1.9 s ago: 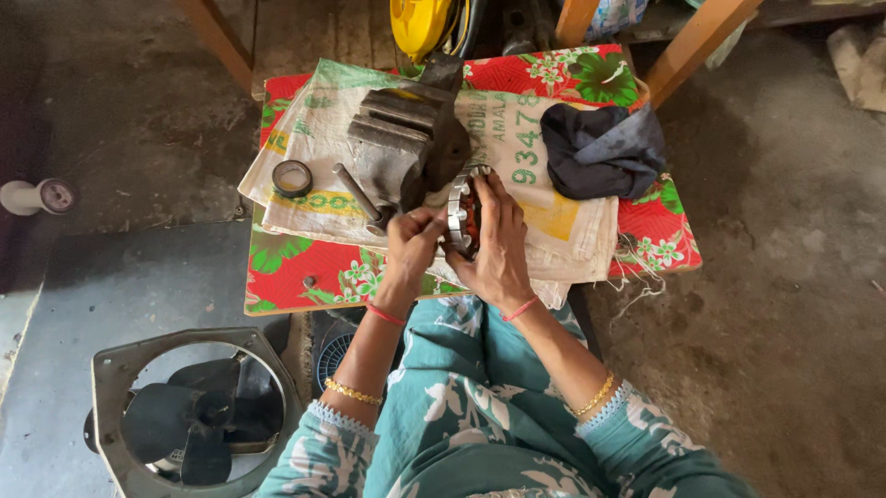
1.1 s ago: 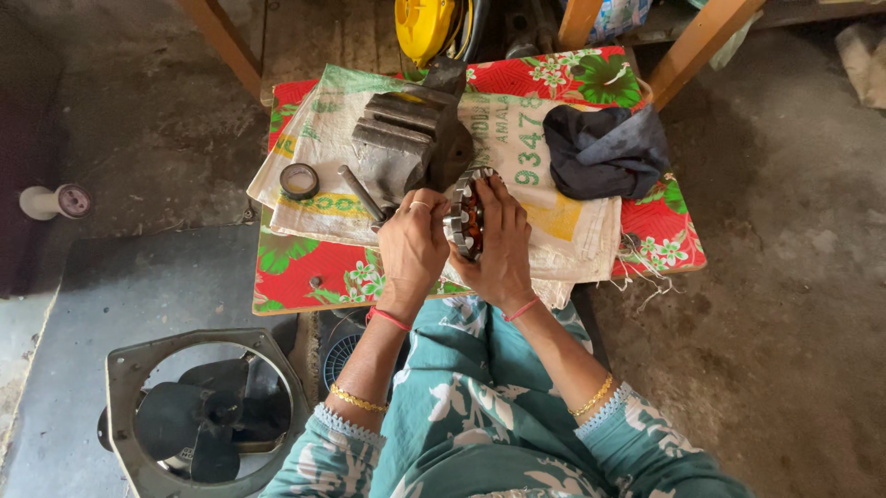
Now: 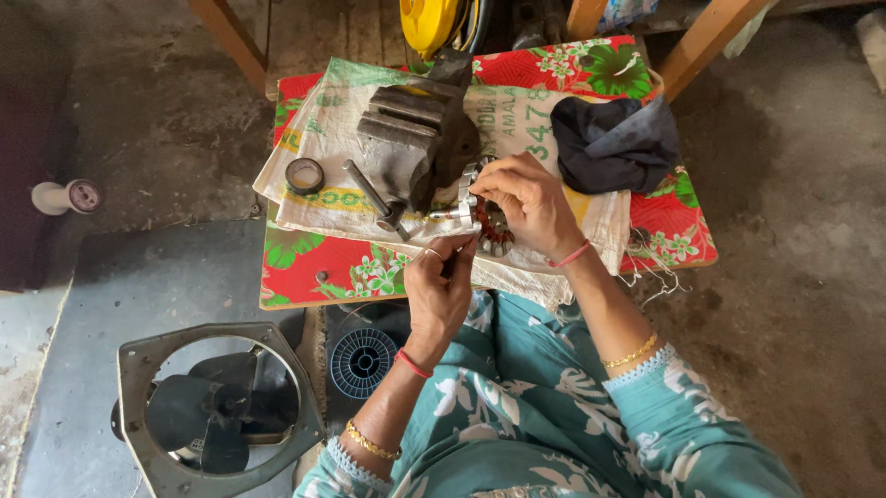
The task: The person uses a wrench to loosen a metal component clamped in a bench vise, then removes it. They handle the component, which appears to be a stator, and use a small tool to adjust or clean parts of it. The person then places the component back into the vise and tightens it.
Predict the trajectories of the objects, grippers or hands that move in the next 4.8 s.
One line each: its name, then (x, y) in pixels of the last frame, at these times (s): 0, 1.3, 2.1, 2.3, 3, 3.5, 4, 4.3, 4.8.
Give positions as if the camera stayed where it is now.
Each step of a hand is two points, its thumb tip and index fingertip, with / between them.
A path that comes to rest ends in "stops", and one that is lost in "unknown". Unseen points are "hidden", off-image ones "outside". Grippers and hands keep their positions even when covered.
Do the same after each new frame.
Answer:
left hand: (471, 244)/(469, 239) (444, 229)/(445, 239) (429, 202)/(420, 206) (445, 173)/(439, 178) (451, 209)/(454, 208) (458, 201)/(462, 202) (461, 193)/(463, 193) (456, 214)/(456, 213) (457, 239)/(449, 251)
right hand: (491, 190)/(479, 188) (461, 261)/(489, 227) (462, 217)/(473, 175) (462, 198)/(450, 166) (475, 184)/(479, 182) (465, 181)/(471, 180) (493, 179)/(491, 176) (505, 203)/(496, 196) (493, 222)/(491, 220)

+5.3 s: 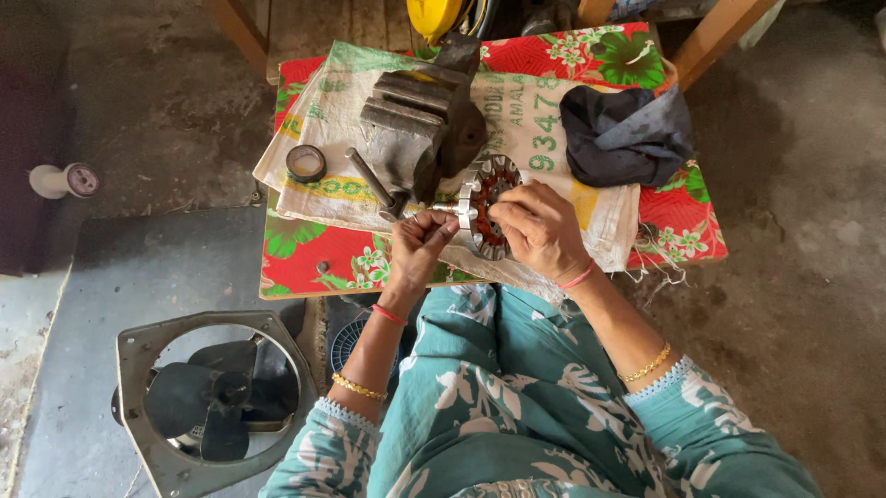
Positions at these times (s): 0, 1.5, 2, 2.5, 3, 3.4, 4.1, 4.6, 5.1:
left hand: (456, 223)/(458, 224) (457, 173)/(456, 177) (434, 174)/(436, 187) (454, 174)/(452, 188) (469, 177)/(463, 187) (481, 185)/(476, 192) (474, 225)/(459, 210) (478, 229)/(463, 213) (482, 217)/(467, 209)
right hand: (499, 217)/(496, 211) (459, 213)/(477, 130) (446, 222)/(477, 132) (445, 218)/(472, 141) (458, 202)/(467, 144) (471, 206)/(460, 182) (471, 187)/(475, 182) (484, 183)/(491, 185) (491, 168)/(497, 167)

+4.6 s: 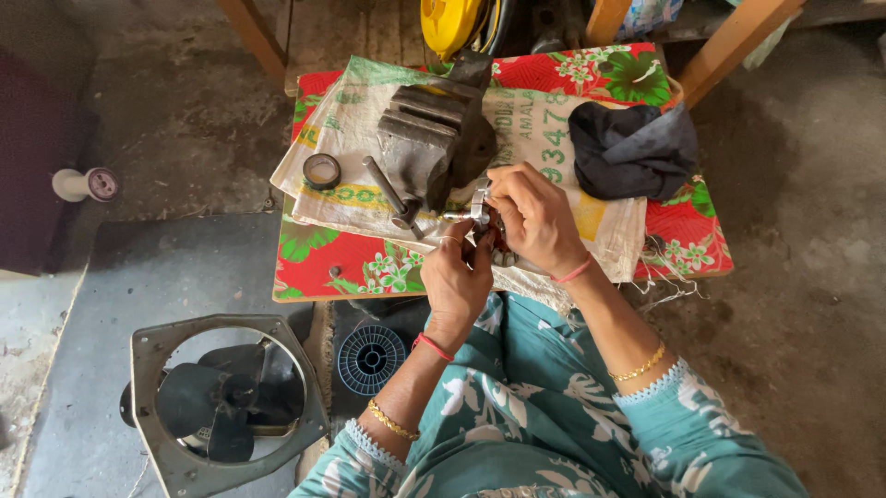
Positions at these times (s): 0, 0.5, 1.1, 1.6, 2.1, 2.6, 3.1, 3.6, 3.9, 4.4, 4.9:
metal stator with copper windings and shaft: (491, 219) (494, 213) (496, 214) (501, 205) (499, 201) (500, 198) (500, 196) (499, 201) stops
left hand: (485, 239)/(471, 223) (490, 228)/(475, 220) (490, 228)/(475, 219) (491, 211)/(475, 207) (490, 205)/(474, 202) (489, 199)/(473, 192) (488, 192)/(474, 187) (494, 202)/(475, 189) (488, 202)/(479, 177) (481, 201)/(482, 202) (477, 209)/(469, 216)
right hand: (493, 194)/(500, 196) (500, 180)/(506, 179) (498, 180)/(505, 186) (513, 173)/(517, 183) (511, 172)/(515, 179) (513, 169)/(515, 177) (511, 168)/(515, 176) (503, 185)/(508, 189) (498, 193)/(500, 189) (493, 199)/(499, 194) (489, 205)/(498, 191)

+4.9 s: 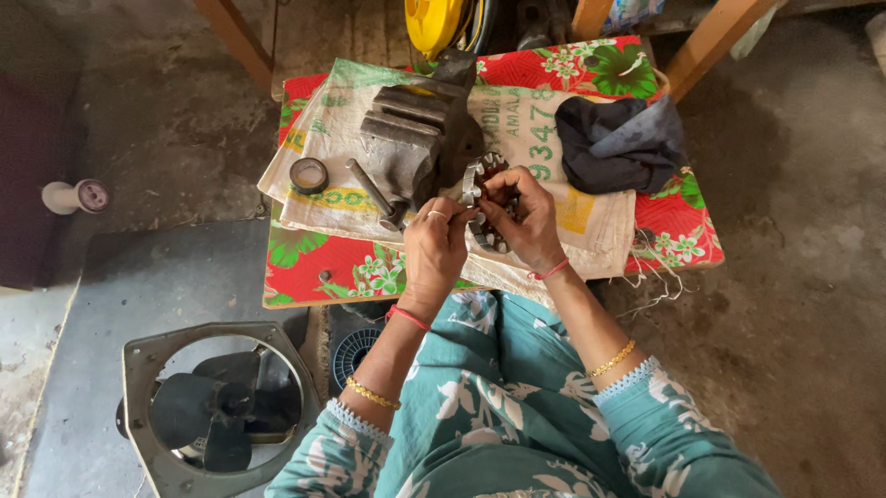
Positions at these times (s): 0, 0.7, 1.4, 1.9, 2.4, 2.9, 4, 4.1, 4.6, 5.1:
left hand: (468, 209)/(460, 215) (447, 214)/(444, 220) (454, 206)/(446, 213) (460, 200)/(457, 205) (456, 188)/(451, 199) (451, 210)/(449, 208) (457, 171)/(452, 183) (462, 174)/(453, 185) (462, 172)/(455, 193) (458, 171)/(462, 173)
right hand: (480, 204)/(489, 189) (478, 210)/(496, 181) (479, 207)/(486, 182) (483, 201)/(479, 183) (481, 200)/(491, 186) (478, 211)/(496, 183) (477, 219)/(491, 182) (477, 220)/(491, 183) (473, 221)/(483, 176) (474, 186)/(470, 173)

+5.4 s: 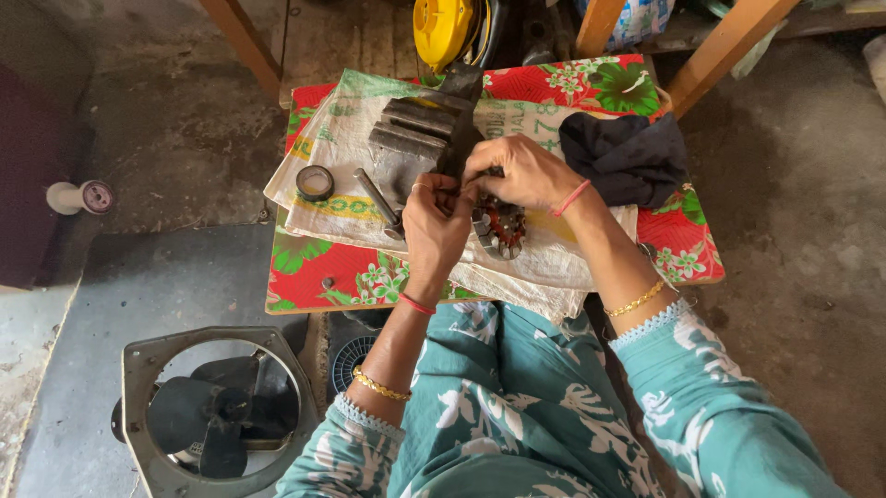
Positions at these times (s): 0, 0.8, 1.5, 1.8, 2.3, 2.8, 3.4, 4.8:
left hand: (470, 190)/(452, 187) (487, 221)/(469, 212) (482, 224)/(460, 203) (484, 227)/(461, 201) (489, 223)/(464, 218) (465, 236)/(458, 243) (446, 236)/(440, 241) (456, 209)/(458, 204)
right hand: (480, 192)/(469, 185) (476, 180)/(481, 178) (494, 195)/(495, 191) (502, 204)/(508, 202) (510, 214)/(511, 209) (501, 236)/(504, 229) (492, 246)/(492, 221) (470, 198)/(463, 185)

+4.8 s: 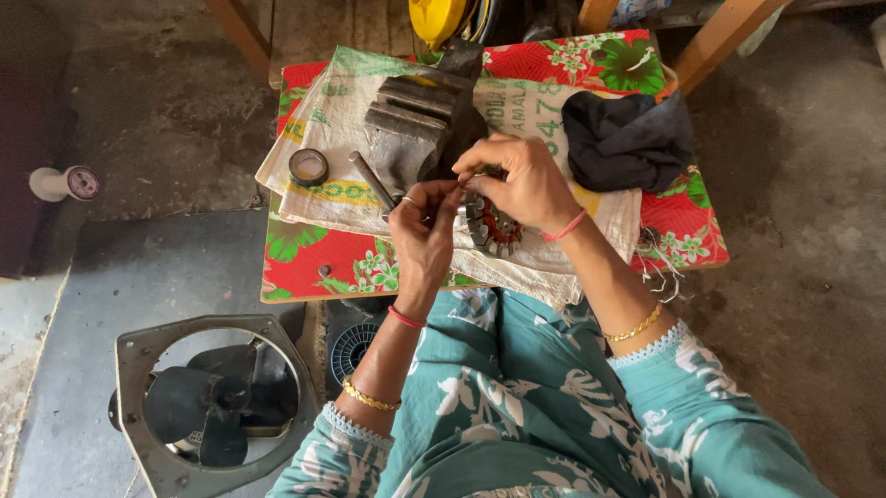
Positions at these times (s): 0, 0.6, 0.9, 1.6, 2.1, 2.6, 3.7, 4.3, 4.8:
metal stator with copper windings and shaft: (489, 217) (490, 219) (487, 217) (490, 207) (491, 206) (490, 207) (488, 207) (481, 211) (489, 192)
left hand: (455, 193)/(456, 187) (466, 200)/(464, 202) (469, 204)/(463, 196) (473, 211)/(459, 201) (475, 217)/(478, 200) (483, 229)/(479, 218) (438, 218)/(431, 218) (443, 220)/(437, 218) (445, 215)/(439, 214)
right hand: (469, 182)/(462, 168) (481, 176)/(486, 170) (481, 188)/(487, 181) (511, 212)/(504, 202) (532, 217)/(509, 205) (511, 222)/(498, 216) (501, 213)/(506, 211) (466, 239)/(493, 168) (465, 217)/(497, 142)

